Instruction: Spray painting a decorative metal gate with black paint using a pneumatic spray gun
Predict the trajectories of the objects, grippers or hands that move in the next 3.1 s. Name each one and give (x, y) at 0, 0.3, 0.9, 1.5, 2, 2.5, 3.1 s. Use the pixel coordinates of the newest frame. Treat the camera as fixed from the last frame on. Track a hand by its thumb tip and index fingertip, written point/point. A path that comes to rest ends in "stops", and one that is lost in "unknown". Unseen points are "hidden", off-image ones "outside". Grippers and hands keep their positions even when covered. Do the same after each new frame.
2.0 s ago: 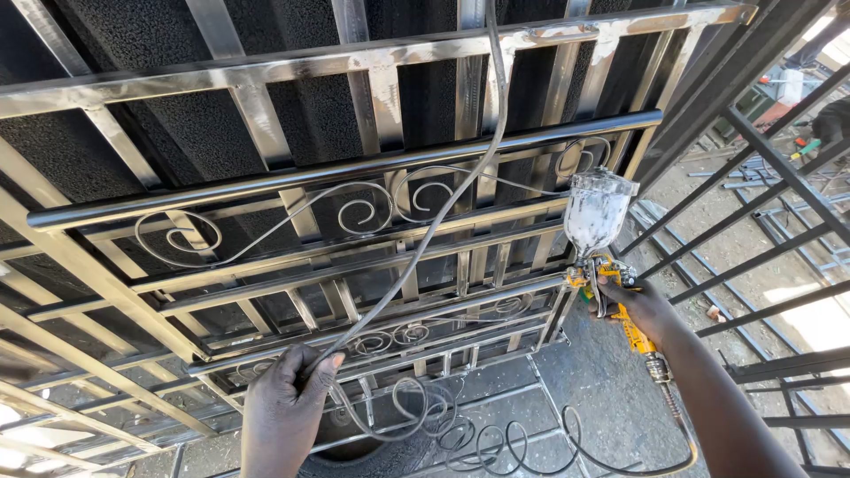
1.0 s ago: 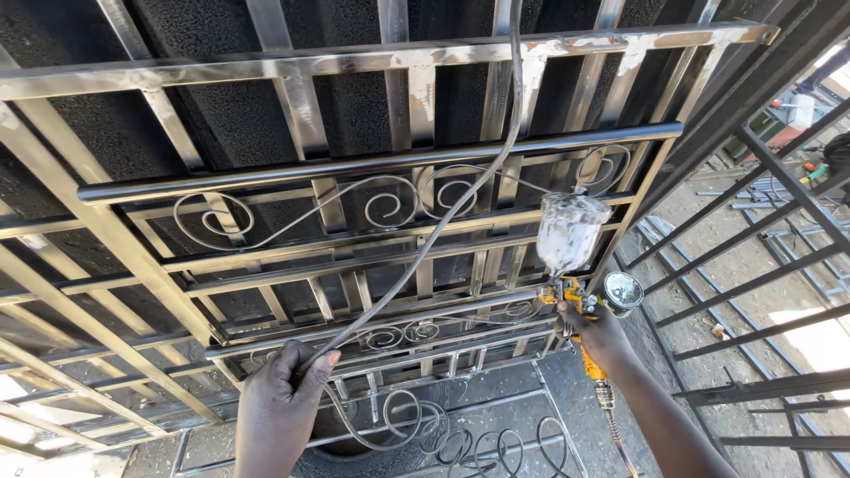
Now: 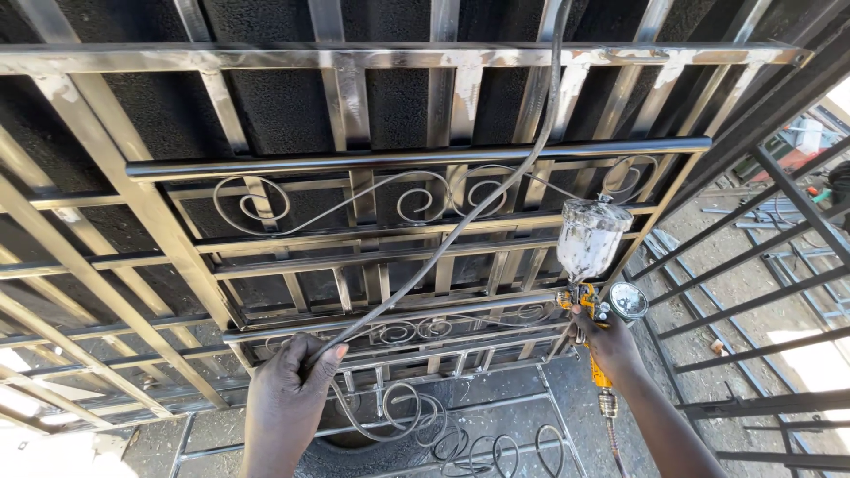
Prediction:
yellow spray gun with white paint cup: (580, 285) (551, 292) (449, 293) (529, 289) (507, 303) (484, 318) (476, 348)
grey coiled air hose: (323, 351) (310, 346) (266, 352) (281, 340) (318, 325) (306, 327) (327, 332)
left hand: (340, 349)/(322, 371) (328, 345)/(306, 372) (290, 345)/(265, 376) (304, 332)/(286, 361) (334, 322)/(314, 350) (324, 324)/(297, 354) (348, 330)/(327, 357)
right hand: (572, 305)/(572, 336) (546, 317)/(544, 342) (455, 319)/(452, 332) (518, 310)/(524, 337) (504, 342)/(505, 344) (480, 354)/(473, 371) (477, 387)/(473, 400)

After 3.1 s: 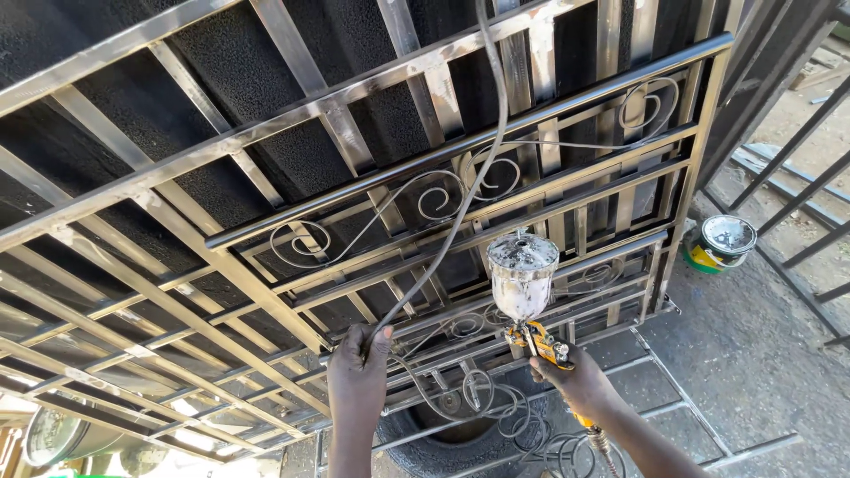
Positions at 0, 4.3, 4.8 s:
yellow spray gun with white paint cup: (525, 323) (445, 311) (472, 314)
grey coiled air hose: (372, 336) (395, 262) (422, 263)
left hand: (388, 330)/(378, 357) (461, 307)/(406, 253) (491, 308)/(429, 256)

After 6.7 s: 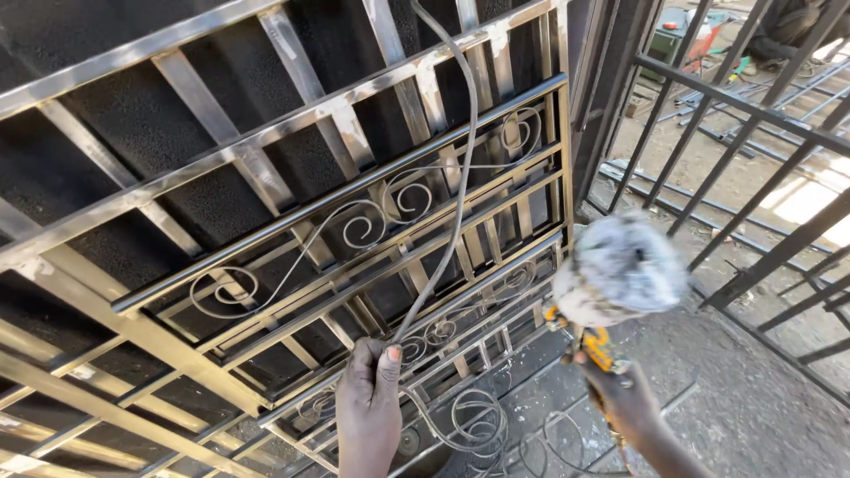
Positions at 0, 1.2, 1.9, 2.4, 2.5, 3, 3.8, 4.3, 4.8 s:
yellow spray gun with white paint cup: (598, 319) (570, 268) (574, 278) (593, 273) (593, 276) (599, 261) (629, 131) (595, 125) (596, 121)
grey coiled air hose: (393, 345) (424, 291) (424, 297) (421, 291) (423, 287) (423, 281) (416, 281) (402, 288) (380, 301)
left hand: (394, 350)/(398, 370) (424, 291)/(426, 316) (424, 299)/(423, 323) (421, 292)/(419, 319) (423, 289)/(422, 315) (424, 283)/(423, 308) (417, 282)/(418, 306) (402, 289)/(405, 313) (380, 301)/(382, 327)
right hand: (579, 362)/(566, 368) (566, 303)/(561, 322) (572, 311)/(573, 335) (585, 305)/(573, 319) (583, 311)/(576, 325) (595, 295)/(581, 312) (628, 152)/(628, 166) (602, 138)/(606, 149) (596, 140)/(606, 142)

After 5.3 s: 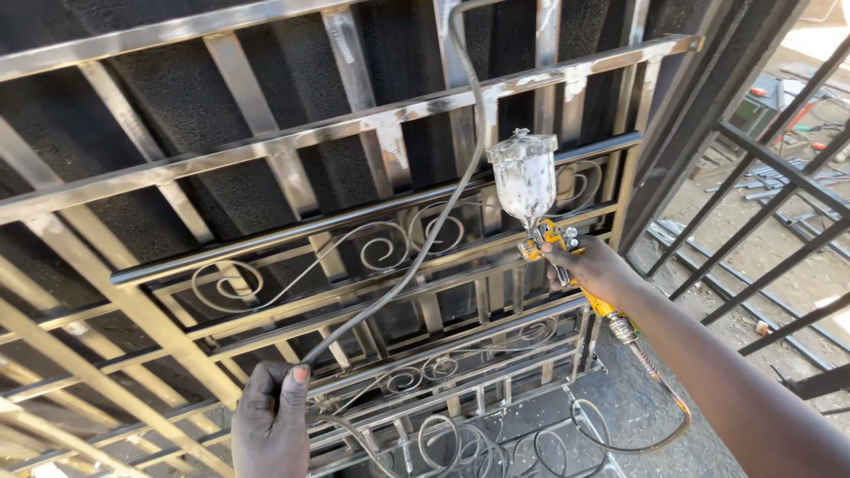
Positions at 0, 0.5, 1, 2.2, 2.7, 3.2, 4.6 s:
yellow spray gun with white paint cup: (538, 232) (423, 259) (300, 293) (380, 340) (279, 404) (463, 345) (570, 365)
grey coiled air hose: (304, 364) (185, 357) (17, 356) (51, 370) (43, 382) (145, 384) (367, 350)
left hand: (300, 365)/(297, 398) (174, 363)/(175, 395) (2, 363)/(2, 393) (37, 373)/(37, 405) (27, 389)/(26, 422) (137, 389)/(136, 415) (366, 354)/(358, 372)
right hand: (543, 248)/(544, 257) (429, 278)/(434, 282) (304, 315)/(307, 320) (363, 381)/(367, 408) (275, 448)/(275, 450) (452, 382)/(449, 388) (564, 408)/(561, 402)

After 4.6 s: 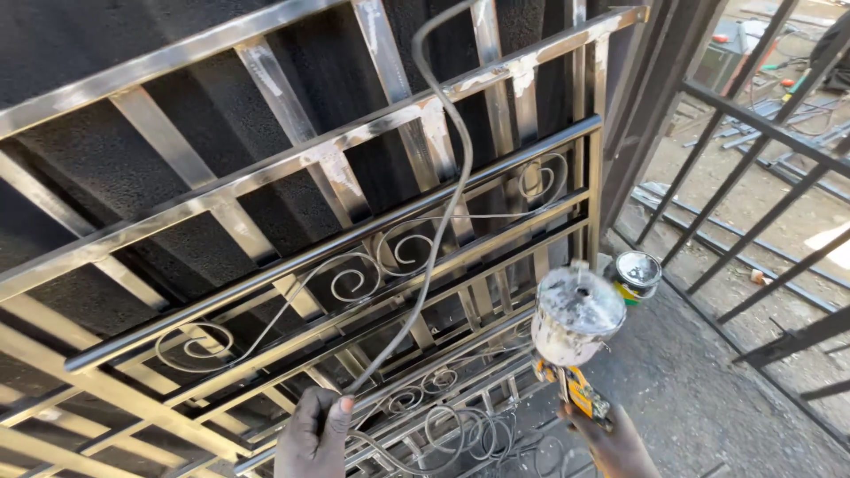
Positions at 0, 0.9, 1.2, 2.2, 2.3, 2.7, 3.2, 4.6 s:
yellow spray gun with white paint cup: (567, 361) (574, 371) (610, 363) (485, 391) (491, 393) (482, 393) (490, 389) (572, 358)
grey coiled air hose: (349, 393) (339, 390) (353, 379) (333, 379) (327, 381) (335, 378) (332, 381) (362, 368)
left hand: (348, 398)/(343, 417) (335, 396)/(330, 415) (350, 386)/(347, 404) (331, 385)/(324, 398) (325, 387)/(321, 398) (333, 384)/(328, 397) (330, 386)/(322, 402) (361, 370)/(356, 387)
right hand: (567, 408)/(563, 401) (577, 417)/(572, 420) (582, 409)/(573, 389) (492, 423)/(509, 402) (496, 431)/(513, 416) (490, 412)/(507, 393) (495, 432)/(516, 419) (564, 406)/(578, 426)

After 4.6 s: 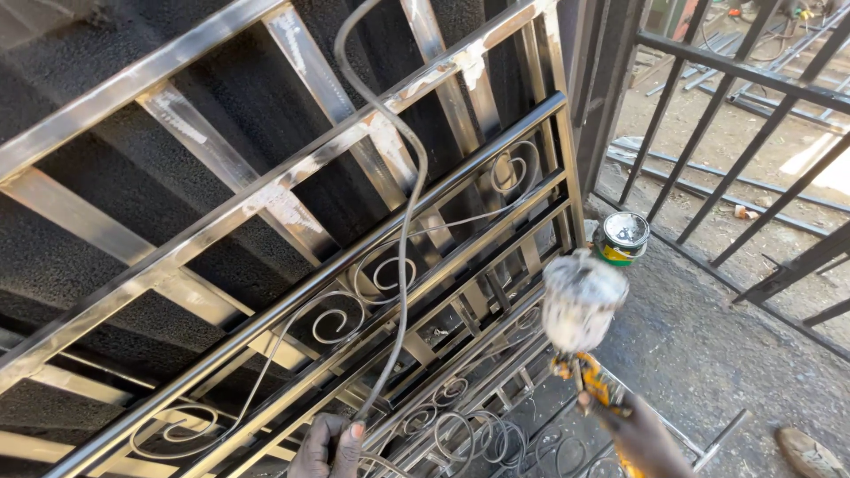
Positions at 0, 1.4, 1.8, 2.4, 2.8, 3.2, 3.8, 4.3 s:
yellow spray gun with white paint cup: (579, 349) (614, 143) (611, 120) (503, 196) (487, 203) (598, 131) (437, 247) (294, 355)
grey coiled air hose: (360, 420) hidden (342, 432) (306, 466) (296, 472) outside outside outside
right hand: (580, 402)/(599, 419) (635, 172)/(643, 182) (612, 143)/(622, 154) (520, 209)/(544, 241) (509, 220)/(521, 243) (593, 155)/(641, 158) (451, 275)/(465, 280) (316, 386)/(331, 384)

